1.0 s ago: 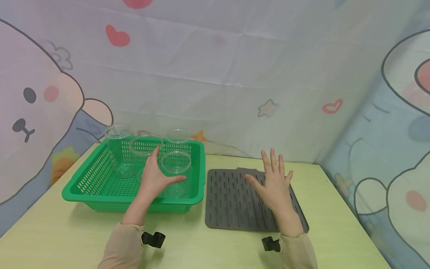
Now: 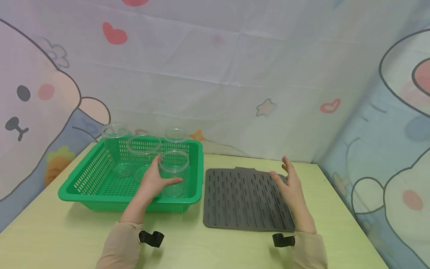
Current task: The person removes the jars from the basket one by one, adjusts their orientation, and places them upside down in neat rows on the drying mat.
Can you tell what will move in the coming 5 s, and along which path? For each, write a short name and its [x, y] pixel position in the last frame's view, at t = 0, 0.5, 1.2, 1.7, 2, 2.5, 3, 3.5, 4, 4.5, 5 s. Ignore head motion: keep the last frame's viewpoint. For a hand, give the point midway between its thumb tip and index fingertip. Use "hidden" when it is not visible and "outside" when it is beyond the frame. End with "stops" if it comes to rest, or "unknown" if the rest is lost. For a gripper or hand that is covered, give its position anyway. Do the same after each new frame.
medium clear plastic jar: [174, 175] [175, 175] [173, 170] [183, 162] [190, 158] [193, 157] [211, 163] [229, 170] [235, 173] [237, 174] [239, 173]
left hand: [172, 163] [175, 165] [174, 159] [186, 156] [192, 157] [208, 155] [227, 163] [242, 168] [245, 172] [246, 173] [250, 177]
right hand: [272, 162] [275, 165] [278, 168] [279, 169] [280, 169] [277, 166] [272, 164] [266, 163] [254, 168] stops

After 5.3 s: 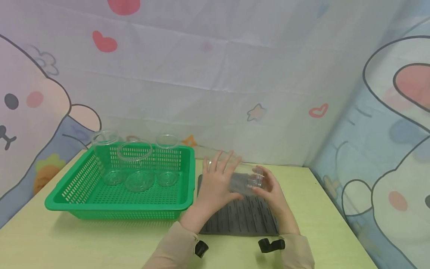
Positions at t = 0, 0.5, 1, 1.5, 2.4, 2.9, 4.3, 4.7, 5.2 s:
medium clear plastic jar: [234, 176] [244, 168] [242, 165] [237, 167] [235, 169] [237, 167] [260, 166] [268, 168] [270, 174]
left hand: [239, 175] [213, 153] [201, 155] [207, 159] [208, 162] [214, 159] [251, 155] [260, 157] [264, 161]
right hand: [250, 174] [259, 170] [256, 168] [251, 169] [250, 168] [258, 170] [280, 189] stops

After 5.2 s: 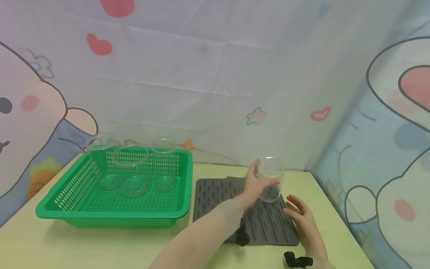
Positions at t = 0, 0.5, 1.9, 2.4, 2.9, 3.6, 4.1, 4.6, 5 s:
tall narrow clear plastic jar: [105, 162] [105, 162] [105, 162] [105, 162] [105, 162] [105, 162] [105, 162] [100, 160] [93, 157]
left hand: [264, 165] [268, 164] [213, 161] [129, 163] [92, 157] [97, 151] [103, 149] [98, 146] [93, 142]

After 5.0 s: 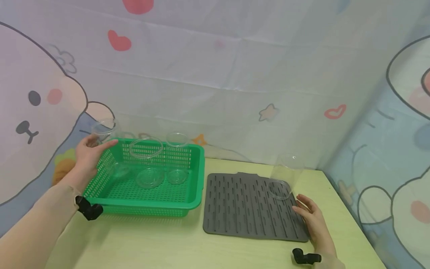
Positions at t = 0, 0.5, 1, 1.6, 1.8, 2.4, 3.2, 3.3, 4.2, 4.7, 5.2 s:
tall narrow clear plastic jar: [112, 149] [104, 145] [108, 135] [144, 148] [155, 153] [194, 161] [204, 170] [204, 170] [217, 165] stops
left hand: [111, 135] [105, 134] [119, 133] [159, 145] [171, 149] [209, 164] [223, 174] [223, 175] [186, 146] [178, 147] unknown
right hand: [290, 195] [291, 193] [292, 182] [282, 170] [275, 168] [250, 171] [234, 175] [233, 176] [243, 173] stops

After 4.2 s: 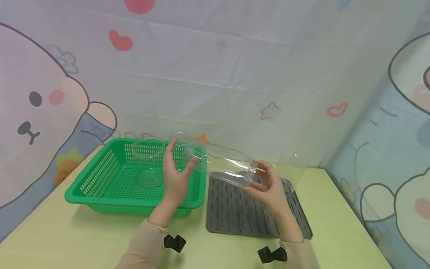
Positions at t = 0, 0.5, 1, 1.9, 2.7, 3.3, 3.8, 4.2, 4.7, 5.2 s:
tall narrow clear plastic jar: [220, 164] [221, 163] [218, 163] [227, 164] [237, 158] [250, 165] [255, 169] [261, 171] stops
right hand: [246, 172] [247, 170] [246, 172] [251, 173] [276, 176] [297, 184] [295, 190] stops

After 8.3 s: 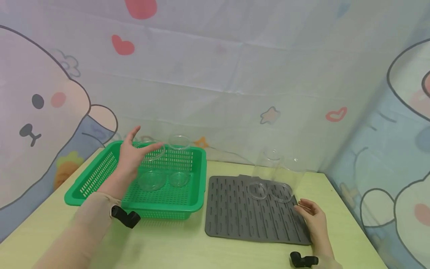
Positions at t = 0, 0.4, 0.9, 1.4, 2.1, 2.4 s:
wide clear plastic jar: [150, 166] [150, 166] [150, 166] [151, 165] [144, 163] [140, 160]
left hand: [152, 133] [142, 145] [145, 154] [149, 155] [144, 150] [139, 146]

